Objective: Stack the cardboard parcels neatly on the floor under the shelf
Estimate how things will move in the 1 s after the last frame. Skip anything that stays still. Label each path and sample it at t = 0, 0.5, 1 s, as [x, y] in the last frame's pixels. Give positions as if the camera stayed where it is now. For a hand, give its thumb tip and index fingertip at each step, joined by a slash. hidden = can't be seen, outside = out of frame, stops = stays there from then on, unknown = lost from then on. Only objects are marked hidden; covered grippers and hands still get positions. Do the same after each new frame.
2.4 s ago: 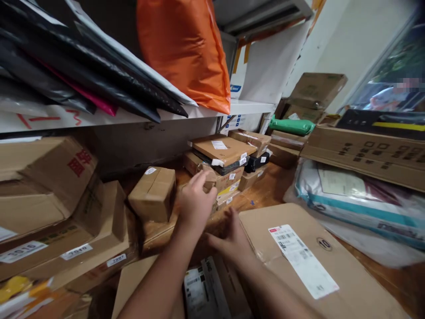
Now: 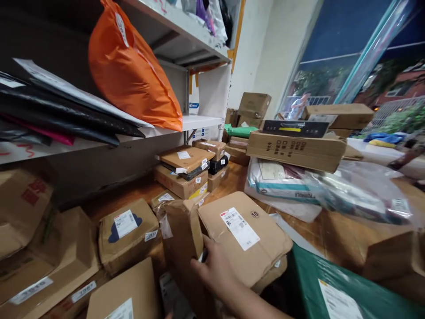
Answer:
flat cardboard box with printed Chinese characters: [183, 248] [196, 249] [158, 277]
right hand: [198, 260]/[192, 242] [230, 254]/[226, 245] [200, 258]/[192, 252]

